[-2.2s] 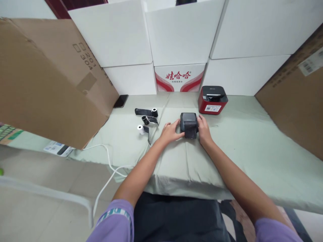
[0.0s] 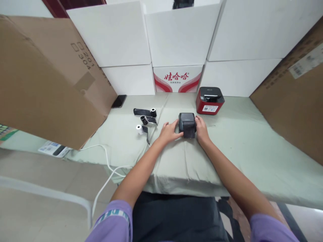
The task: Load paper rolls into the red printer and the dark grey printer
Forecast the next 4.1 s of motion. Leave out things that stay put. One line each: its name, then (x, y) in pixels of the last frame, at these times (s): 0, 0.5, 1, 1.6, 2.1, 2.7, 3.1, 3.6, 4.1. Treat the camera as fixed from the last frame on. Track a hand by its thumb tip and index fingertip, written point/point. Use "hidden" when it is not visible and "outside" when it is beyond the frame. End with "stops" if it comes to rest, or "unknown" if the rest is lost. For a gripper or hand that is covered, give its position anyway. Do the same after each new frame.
paper roll with dark tail: hidden hidden (188, 120) (186, 119) (214, 107) (207, 114) (152, 99) (145, 120) hidden

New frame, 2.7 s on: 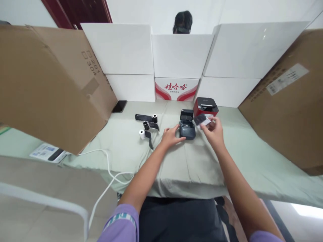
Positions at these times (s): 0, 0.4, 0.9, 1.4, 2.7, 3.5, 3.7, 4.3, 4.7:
paper roll with dark tail: (206, 121) (159, 107) (148, 125) hidden (150, 132) stops
paper roll with dark tail: (142, 134) (142, 134) (142, 134) (142, 134) (184, 112) (186, 125) (186, 124) hidden hidden
right hand: (200, 125)/(207, 120) (156, 112)/(159, 105) (149, 127)/(148, 122) (151, 128)/(151, 129) (186, 114)/(186, 110) (189, 123)/(189, 123) (190, 120)/(190, 117) (189, 124)/(191, 117) (189, 125)/(189, 118)

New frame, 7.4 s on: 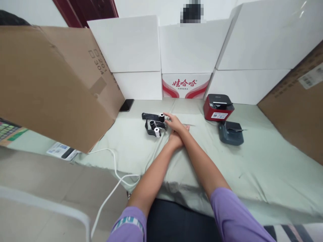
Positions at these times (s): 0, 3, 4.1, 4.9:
red printer: (219, 108) (194, 125) stops
left hand: (188, 136)/(189, 127) (182, 128)/(183, 122) (182, 126)/(183, 128) (181, 125)/(183, 129)
right hand: (165, 121)/(162, 113) (209, 123)/(202, 120) (209, 119)/(202, 120) (208, 118)/(202, 120)

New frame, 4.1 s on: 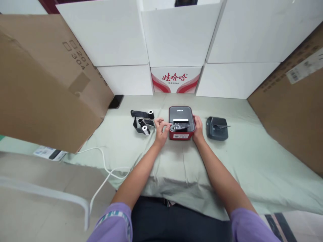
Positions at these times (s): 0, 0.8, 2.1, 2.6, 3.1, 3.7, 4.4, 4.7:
paper roll with dark tail: (151, 114) (151, 114) (151, 114) (151, 114) (151, 114) (151, 114) (151, 107) (151, 94)
paper roll with dark tail: hidden (180, 123) (182, 122) (183, 122) (136, 138) (138, 138) (143, 143) (143, 143)
left hand: (169, 125)/(171, 126) (167, 123)/(171, 126) (182, 120)/(186, 118) (181, 121)/(183, 117) (141, 138)/(138, 134) (141, 132)/(139, 127) (153, 110)/(153, 106) (154, 91)/(148, 94)

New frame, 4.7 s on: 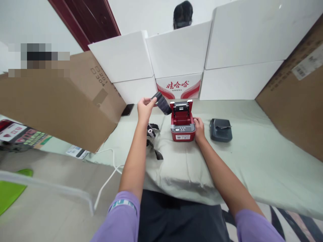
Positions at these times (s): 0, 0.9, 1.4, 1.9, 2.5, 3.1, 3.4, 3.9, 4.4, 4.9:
paper roll with dark tail: (154, 101) (171, 108) (178, 114) (180, 124) (182, 126) (182, 125) hidden hidden hidden hidden
left hand: (156, 98)/(152, 101) (166, 107)/(172, 108) (178, 118)/(179, 112) (181, 121)/(183, 121) (185, 130)/(188, 127) (181, 104)/(183, 102) (187, 116)/(186, 112) (184, 133)/(186, 133) (175, 121)/(174, 112) (178, 122)/(180, 119)
right hand: (194, 118)/(192, 119) (194, 119)/(192, 119) (194, 119)/(192, 119) (194, 119)/(192, 119) (194, 119)/(192, 119) (194, 119)/(192, 119) (195, 118)/(193, 115) (193, 117)/(189, 116) (192, 120)/(192, 115) (192, 120)/(193, 113)

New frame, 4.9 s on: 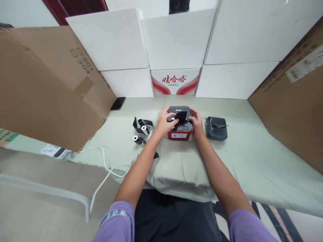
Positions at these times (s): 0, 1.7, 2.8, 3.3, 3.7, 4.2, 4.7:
dark grey printer: (217, 128) (217, 128) (218, 131) (184, 126) stops
red printer: (180, 123) (181, 123) (197, 104) stops
left hand: (175, 119)/(177, 116) (180, 135)/(170, 110) (222, 147)/(209, 126) (188, 137)/(177, 122) (185, 132)/(177, 124) (179, 128)/(176, 123) (180, 127)/(177, 124)
right hand: (189, 117)/(191, 110) (185, 134)/(190, 111) unknown

